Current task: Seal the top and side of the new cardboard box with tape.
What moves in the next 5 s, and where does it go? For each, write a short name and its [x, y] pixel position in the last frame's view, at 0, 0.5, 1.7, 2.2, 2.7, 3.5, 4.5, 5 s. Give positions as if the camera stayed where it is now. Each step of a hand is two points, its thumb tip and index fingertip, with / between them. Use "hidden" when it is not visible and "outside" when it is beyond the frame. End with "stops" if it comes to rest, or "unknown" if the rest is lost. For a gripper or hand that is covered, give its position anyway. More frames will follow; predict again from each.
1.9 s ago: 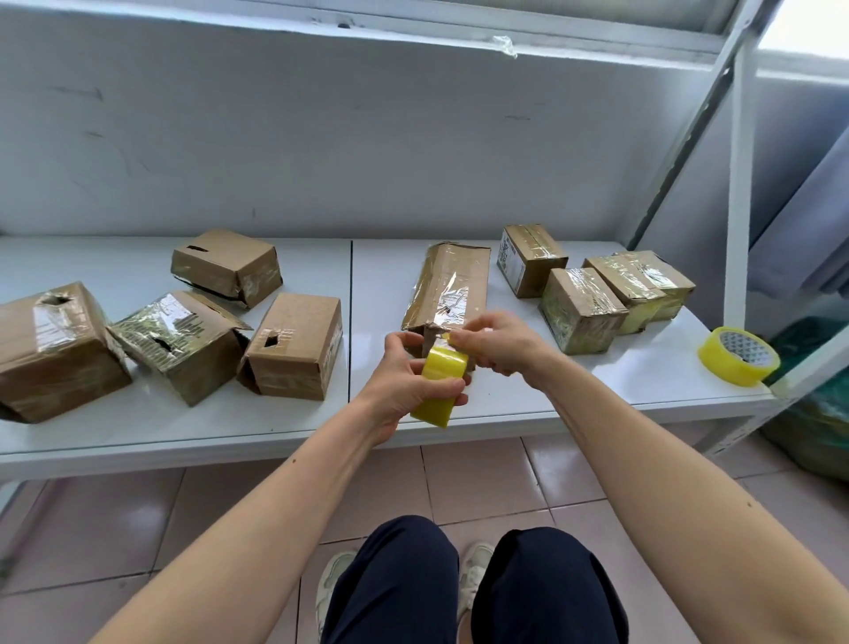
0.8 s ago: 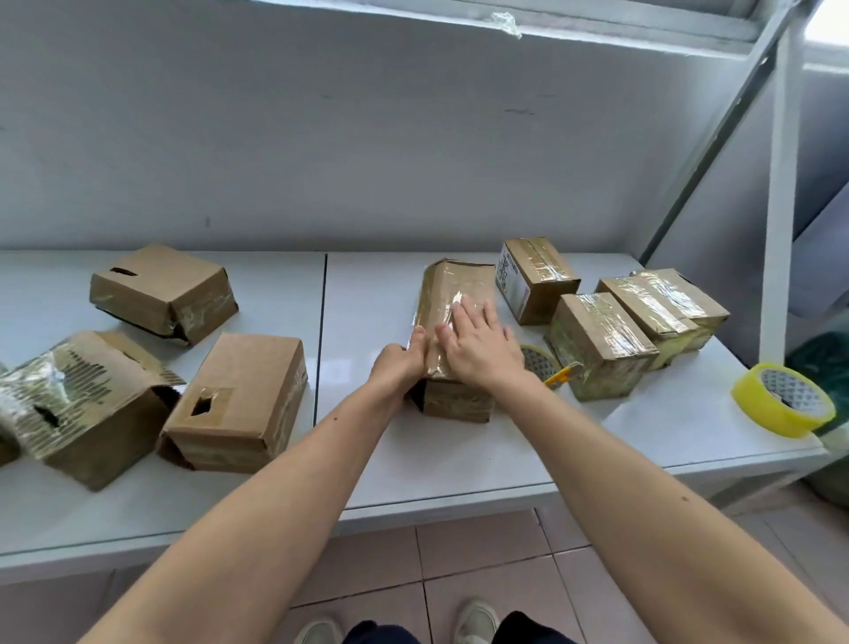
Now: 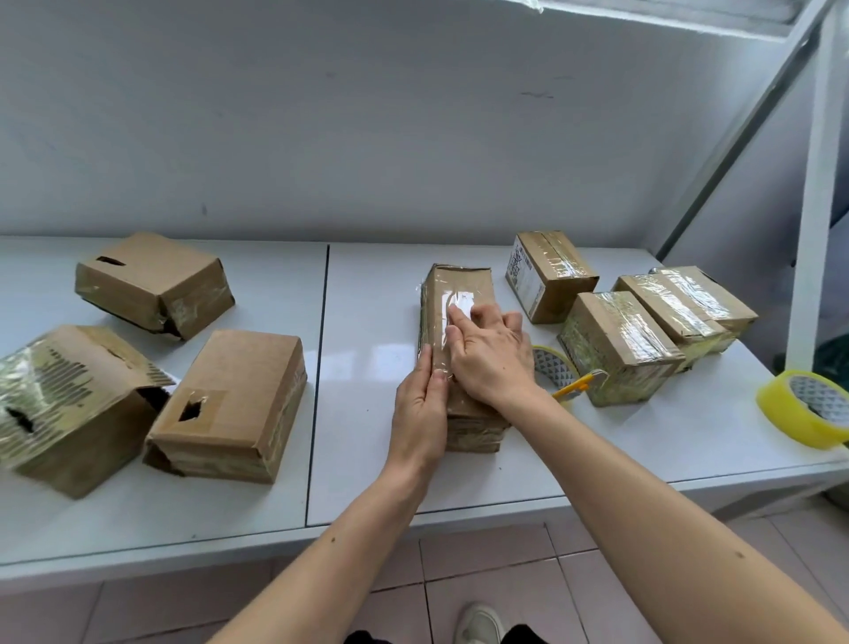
long taped cardboard box: [462, 356] [464, 363] [414, 345] [421, 343] [417, 334] stops
yellow tape roll: [552, 372] [552, 372] [552, 372] [533, 383] [462, 342] [432, 405] [432, 525] [440, 401]
yellow utility knife: [576, 386] [576, 386] [576, 386] [558, 372] [532, 350] [445, 323] [446, 215] [412, 226]
left hand: [438, 367]/[442, 342] [441, 371]/[430, 345] [381, 366]/[385, 344] [392, 363]/[382, 358] [479, 375]/[475, 348] [451, 386]/[400, 344] [464, 440]/[466, 473] [452, 336]/[454, 345]
right hand: [452, 324]/[452, 303] [433, 276]/[450, 262] [436, 343]/[441, 320] [552, 381]/[539, 368] [478, 325]/[493, 339] [451, 315]/[455, 327] [453, 212]/[470, 225] [417, 230]/[431, 242]

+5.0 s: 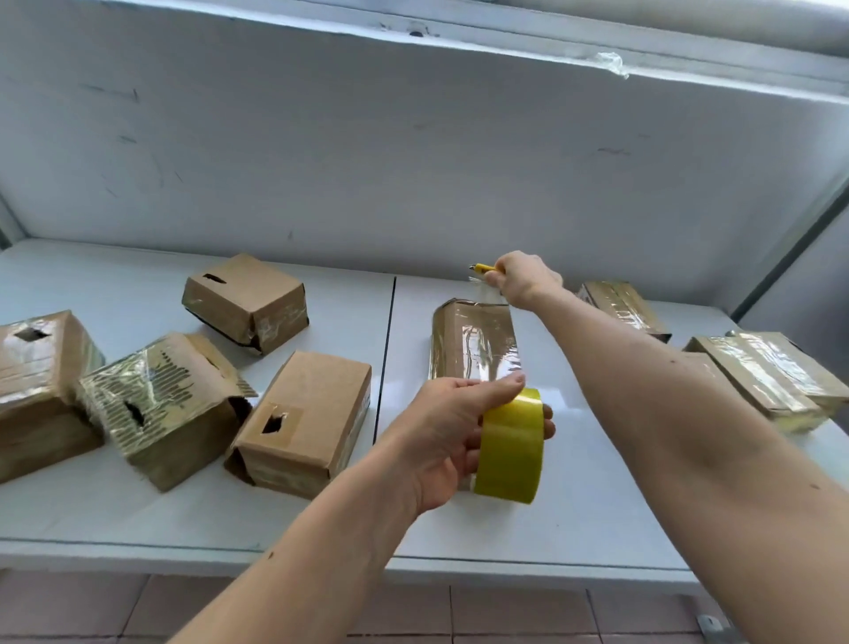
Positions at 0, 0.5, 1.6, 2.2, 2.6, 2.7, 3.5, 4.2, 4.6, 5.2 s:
long taped cardboard box: [475, 356] [475, 356] [475, 356] [475, 356] [471, 396] [471, 398] [465, 398] [473, 393] [464, 378] [464, 360]
yellow tape roll: [509, 446] [502, 414] [515, 422] [511, 450] [506, 525] [504, 527] [497, 564] [495, 560] [492, 537] [482, 520]
yellow utility knife: [484, 268] [475, 286] [524, 309] hidden hidden hidden hidden [601, 411] stops
left hand: [529, 383]/[527, 392] [521, 380]/[521, 376] [535, 376]/[532, 381] [533, 398]/[534, 399] [516, 449]/[518, 464] [520, 449]/[522, 467] [521, 499]/[496, 492] [541, 524]/[516, 495] [512, 490]/[524, 492] [486, 481]/[507, 486]
right hand: [487, 271]/[498, 284] [479, 290]/[487, 295] [517, 317]/[537, 318] [461, 315]/[463, 305] [458, 319]/[460, 307] [458, 320]/[460, 307] [447, 337]/[466, 298] [515, 441]/[493, 408] [519, 399]/[496, 387] [512, 343]/[495, 357]

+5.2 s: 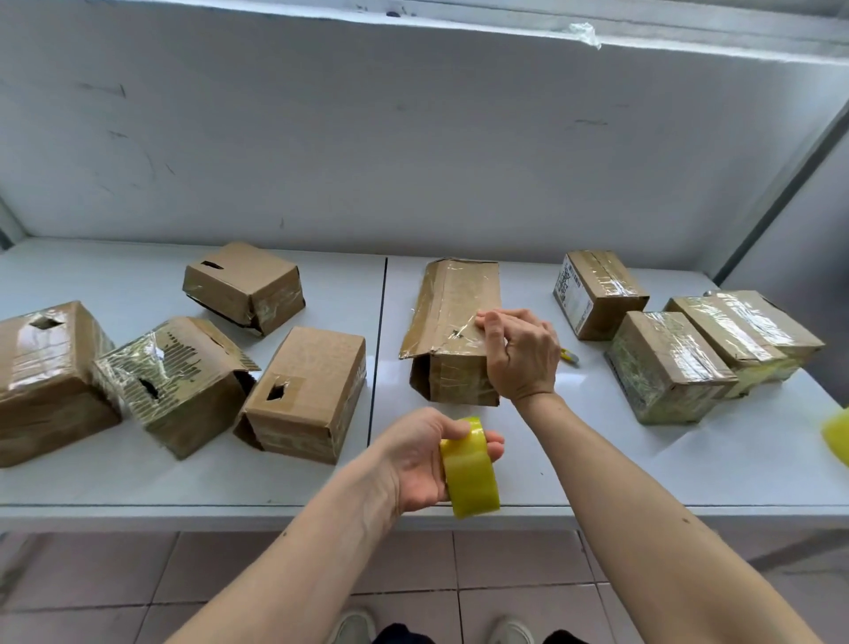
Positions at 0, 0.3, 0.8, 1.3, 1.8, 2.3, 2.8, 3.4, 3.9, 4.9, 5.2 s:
long taped cardboard box: [455, 332] [459, 328] [494, 338] [503, 370] [510, 345] [503, 310] [500, 273] [490, 281] [498, 262] [464, 351] [463, 361]
yellow tape roll: [470, 466] [483, 449] [490, 425] [482, 480] [505, 437] [483, 398] [495, 340] [482, 360] [462, 382] [443, 512] [451, 499]
left hand: [473, 434]/[494, 438] [484, 430]/[484, 394] [505, 400]/[491, 374] [520, 429]/[516, 432] [539, 388]/[502, 359] [526, 356]/[493, 331] [531, 284]/[503, 268] [510, 328]/[493, 313] [497, 341]/[479, 338] [479, 450]/[474, 469] [483, 439]/[484, 465]
right hand: [495, 309]/[481, 325] [500, 304]/[485, 321] [540, 232]/[517, 290] [537, 247]/[526, 306] [488, 261]/[530, 317] [473, 218]/[521, 275] [500, 182]/[522, 198] [486, 250]/[506, 191] [487, 204]/[508, 165] [480, 247]/[494, 281] [470, 274]/[483, 306]

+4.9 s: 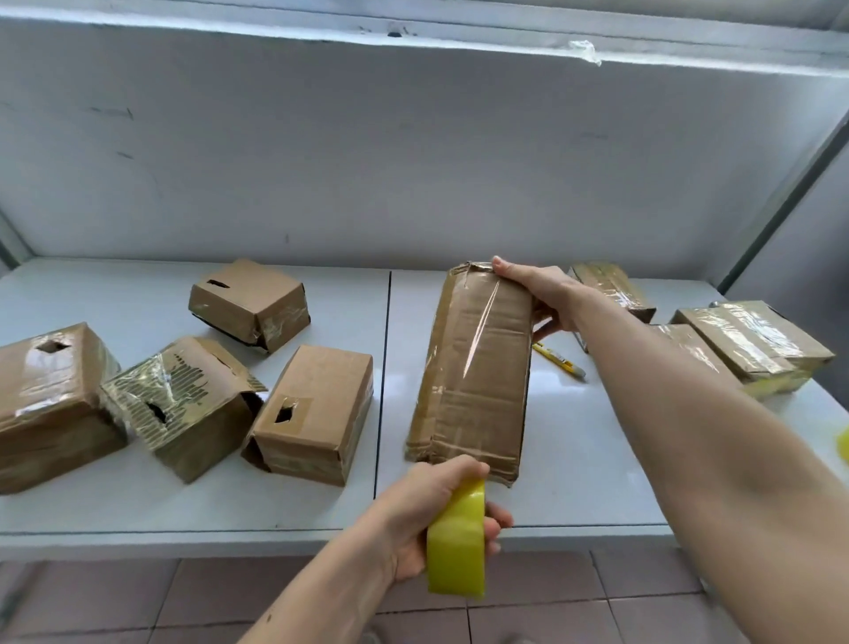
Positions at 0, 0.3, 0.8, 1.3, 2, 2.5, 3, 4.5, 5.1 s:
long taped cardboard box: [475, 372] [474, 385] [473, 385] [477, 389] [470, 384] [467, 378] [471, 383] [458, 297] [480, 302]
yellow tape roll: [456, 536] [464, 522] [488, 514] [481, 512] [474, 520] [479, 554] [471, 547] [494, 384] [499, 409]
left hand: [491, 471]/[486, 491] [494, 459]/[496, 486] [519, 460]/[521, 471] [509, 486]/[511, 483] [500, 489]/[480, 471] [510, 508]/[467, 471] [516, 499]/[470, 452] [512, 323]/[546, 329] [519, 363]/[505, 350]
right hand: [486, 264]/[500, 296] [476, 289]/[489, 321] [438, 328]/[475, 296] [455, 357]/[483, 337] [513, 401]/[494, 385] [482, 406]/[483, 371] [497, 430]/[489, 383] [516, 230]/[494, 282] [534, 211]/[523, 240]

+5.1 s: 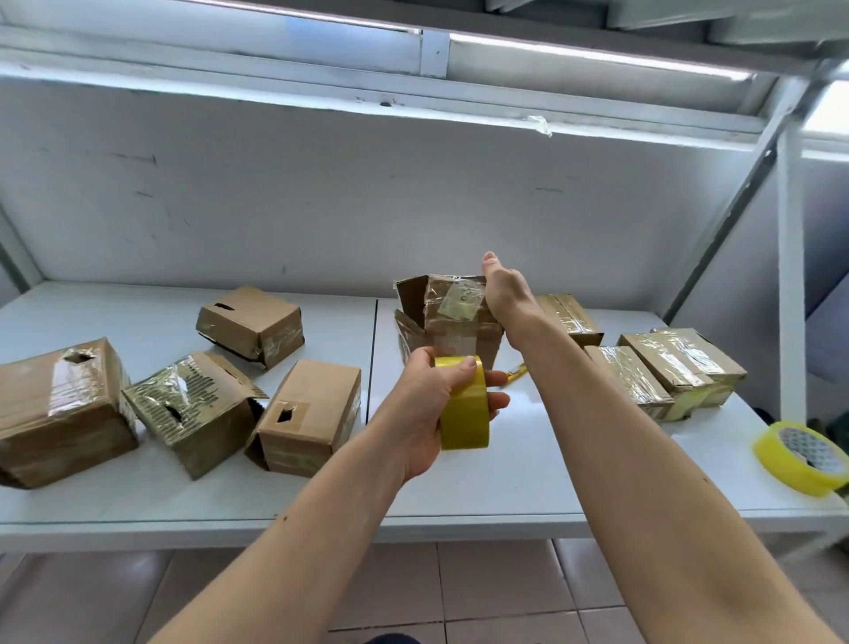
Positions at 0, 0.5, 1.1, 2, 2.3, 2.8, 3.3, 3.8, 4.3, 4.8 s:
long taped cardboard box: [451, 321] [461, 314] [474, 311] [474, 311] [474, 311] [474, 311] [468, 311] [477, 308] [475, 310] [449, 393]
yellow tape roll: [463, 402] [472, 372] [471, 340] [475, 324] [477, 328] [473, 324] [466, 330] [441, 361] [432, 381] [404, 435]
yellow utility knife: [517, 372] [517, 372] [521, 367] [563, 288] [532, 284] [531, 292] [507, 253] [512, 240] [512, 263] [538, 357]
left hand: [478, 365]/[468, 356] [492, 349]/[476, 327] [490, 314]/[477, 297] [495, 299]/[480, 283] [500, 303]/[485, 284] [492, 300]/[481, 281] [481, 304]/[480, 291] [455, 335]/[453, 321] [445, 347]/[446, 342] [436, 372]/[408, 392]
right hand: [493, 251]/[487, 273] [454, 253]/[480, 260] [526, 360]/[530, 373] [567, 304]/[569, 304] [541, 291]/[547, 296] [546, 299]/[550, 302] [483, 266]/[501, 259] [473, 280]/[521, 263] [480, 302]/[530, 265] [520, 355]/[505, 392]

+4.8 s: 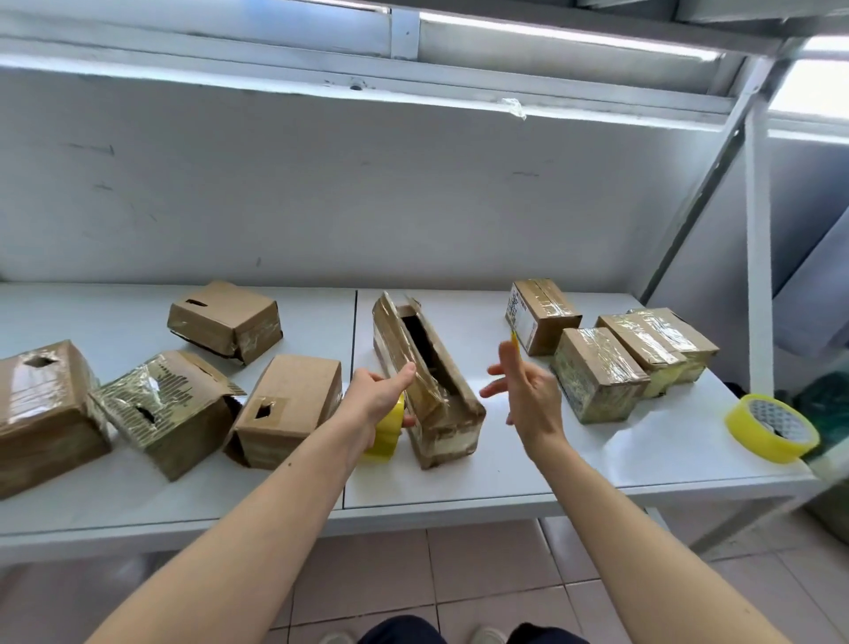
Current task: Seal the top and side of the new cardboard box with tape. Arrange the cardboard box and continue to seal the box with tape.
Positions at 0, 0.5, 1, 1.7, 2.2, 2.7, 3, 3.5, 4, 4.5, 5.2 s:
long taped cardboard box: [430, 381] [435, 395] [434, 391] [441, 399] [441, 396] [435, 401] stops
yellow tape roll: [386, 425] [385, 432] [374, 421] [377, 424] [372, 425] [371, 401] [370, 385] [393, 378] [434, 408] [437, 371] [438, 374]
yellow utility knife: [515, 341] [468, 361] [455, 334] [454, 325] [477, 330] hidden hidden hidden [487, 391] [487, 391] hidden
left hand: [416, 361]/[389, 382] [438, 397]/[401, 381] [436, 380]/[404, 383] [444, 398]/[411, 392] [443, 395]/[405, 392] [442, 390]/[388, 393] [406, 365]/[376, 349] [412, 380]/[408, 336] [458, 366]/[450, 361] [451, 365]/[466, 346] [454, 361]/[468, 355]
right hand: [498, 340]/[486, 377] [439, 391]/[450, 384] [431, 342]/[439, 347] [423, 326]/[447, 351] [481, 327]/[483, 351] [420, 374]/[415, 358] [426, 348]/[422, 343] [408, 335]/[412, 340] [433, 277]/[435, 293] [408, 288]/[415, 299] [410, 327]/[424, 325]

